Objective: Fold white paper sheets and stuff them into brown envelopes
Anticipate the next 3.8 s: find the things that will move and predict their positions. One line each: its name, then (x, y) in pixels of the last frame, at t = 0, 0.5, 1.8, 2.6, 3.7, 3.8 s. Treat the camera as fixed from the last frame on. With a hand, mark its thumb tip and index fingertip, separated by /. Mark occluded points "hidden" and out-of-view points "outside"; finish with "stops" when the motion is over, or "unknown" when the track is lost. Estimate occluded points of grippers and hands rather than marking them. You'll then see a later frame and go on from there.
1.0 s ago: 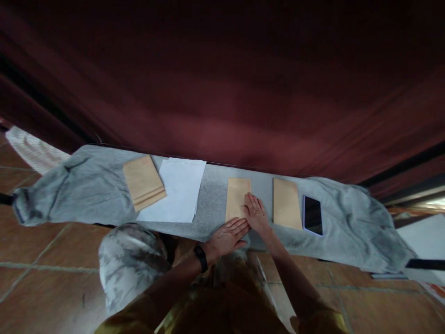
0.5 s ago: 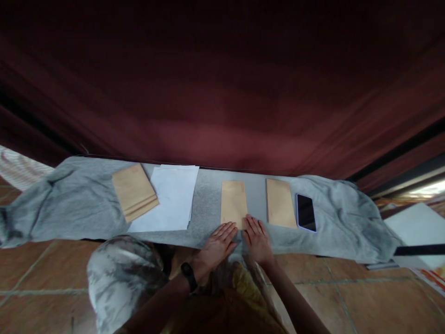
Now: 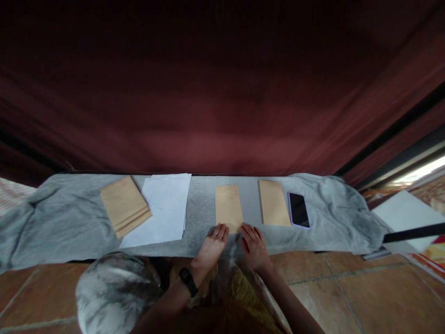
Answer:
brown envelope: (228, 208) (229, 206) (275, 199) (274, 201) stops
left hand: (217, 240)/(229, 231) (220, 236)/(229, 227) (219, 238)/(226, 230) (219, 239)/(227, 231) (184, 234)/(180, 228) (183, 238)/(183, 230)
right hand: (245, 242)/(239, 229) (249, 235)/(245, 232) (278, 219)/(280, 226) (280, 220)/(281, 225) (271, 230)/(270, 231) (270, 231)/(268, 231)

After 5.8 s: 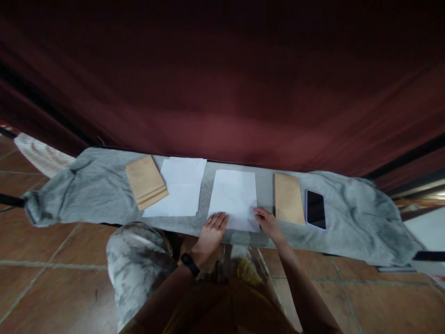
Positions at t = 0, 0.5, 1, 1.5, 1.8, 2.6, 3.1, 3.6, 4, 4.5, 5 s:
left hand: (221, 229)/(230, 219) (232, 221)/(232, 207) (225, 192)/(223, 182) (231, 184)/(231, 175) (228, 182)/(226, 173) (228, 220)/(227, 205) (213, 231)/(220, 220) (214, 227)/(219, 225) (212, 204)/(210, 196) (212, 203)/(208, 191) (212, 205)/(210, 193)
right hand: (256, 216)/(252, 212) (239, 204)/(236, 194) (238, 189)/(239, 179) (236, 182)/(236, 176) (238, 181)/(240, 173) (243, 218)/(244, 205) (252, 225)/(254, 212) (263, 224)/(258, 210) (255, 206)/(251, 205) (256, 205)/(254, 204) (256, 207)/(255, 202)

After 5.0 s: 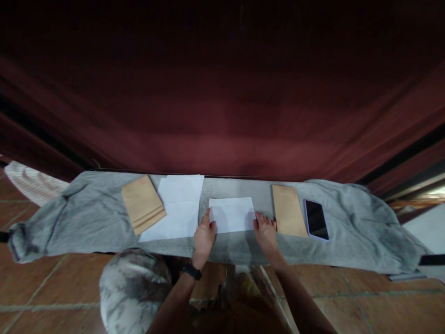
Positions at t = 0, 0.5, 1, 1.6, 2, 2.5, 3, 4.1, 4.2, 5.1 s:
left hand: (212, 223)/(209, 210) (224, 221)/(225, 208) (227, 219)/(225, 207) (227, 213)/(219, 203) (232, 213)/(229, 202) (230, 215)/(230, 203) (225, 212)/(221, 201) (230, 226)/(228, 213) stops
right hand: (257, 221)/(255, 216) (242, 218)/(239, 209) (233, 216)/(234, 206) (245, 215)/(251, 204) (244, 213)/(249, 202) (230, 208)/(228, 201) (236, 209)/(239, 199) (235, 222)/(235, 210) (237, 222)/(239, 210) (245, 223)/(245, 211)

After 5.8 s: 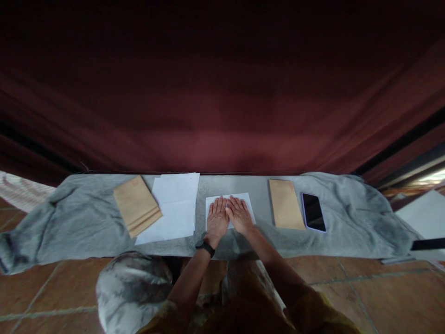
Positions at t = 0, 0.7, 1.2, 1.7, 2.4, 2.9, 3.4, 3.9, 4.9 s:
white paper sheet: (229, 211) (228, 211) (229, 211) (232, 212) (237, 214) stops
left hand: (225, 213)/(226, 201) (215, 216)/(208, 206) (212, 220)/(207, 210) (218, 217)/(215, 212) (221, 224)/(213, 209) (220, 226)/(215, 213) (222, 228)/(221, 215) (232, 232)/(230, 217) (233, 216)/(235, 203)
right hand: (228, 210)/(227, 201) (240, 208)/(243, 198) (243, 221)/(244, 207) (230, 234)/(229, 215) (249, 220)/(240, 222) (247, 232)/(240, 227) (239, 227)/(238, 216) (242, 230)/(242, 216) (234, 213)/(233, 203)

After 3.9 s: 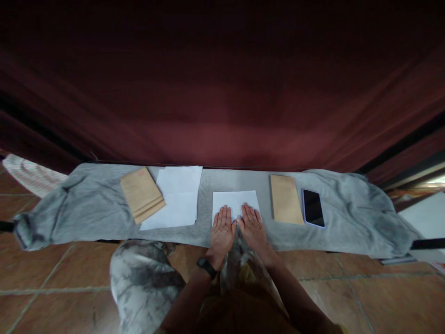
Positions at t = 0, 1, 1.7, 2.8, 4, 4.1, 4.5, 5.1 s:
left hand: (232, 223)/(230, 209) (233, 208)/(235, 196) (225, 205)/(219, 193) (227, 205)/(223, 194) (228, 208)/(226, 196) (228, 208)/(226, 196) (230, 208)/(226, 196) (242, 229)/(241, 215)
right hand: (241, 221)/(242, 208) (234, 205)/(234, 195) (245, 202)/(252, 192) (243, 203)/(246, 193) (235, 213)/(235, 201) (239, 214)/(239, 201) (252, 232)/(252, 215) (245, 236)/(245, 220)

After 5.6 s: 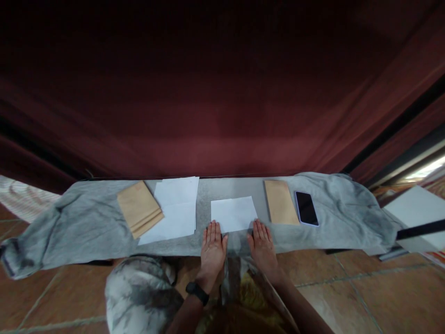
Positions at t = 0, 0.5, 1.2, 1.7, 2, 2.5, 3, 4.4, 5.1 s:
left hand: (225, 237)/(220, 222) (230, 217)/(230, 206) (226, 212)/(220, 202) (241, 231)/(239, 217) (243, 236)/(241, 224) (240, 240)/(238, 223) (214, 236)/(227, 224) (246, 215)/(242, 203) (231, 213)/(232, 202)
right hand: (249, 237)/(252, 221) (232, 212)/(231, 204) (243, 208)/(249, 198) (242, 208)/(242, 200) (229, 214)/(225, 207) (242, 213)/(243, 201) (248, 224)/(250, 212) (249, 231)/(252, 215) (235, 209)/(234, 200)

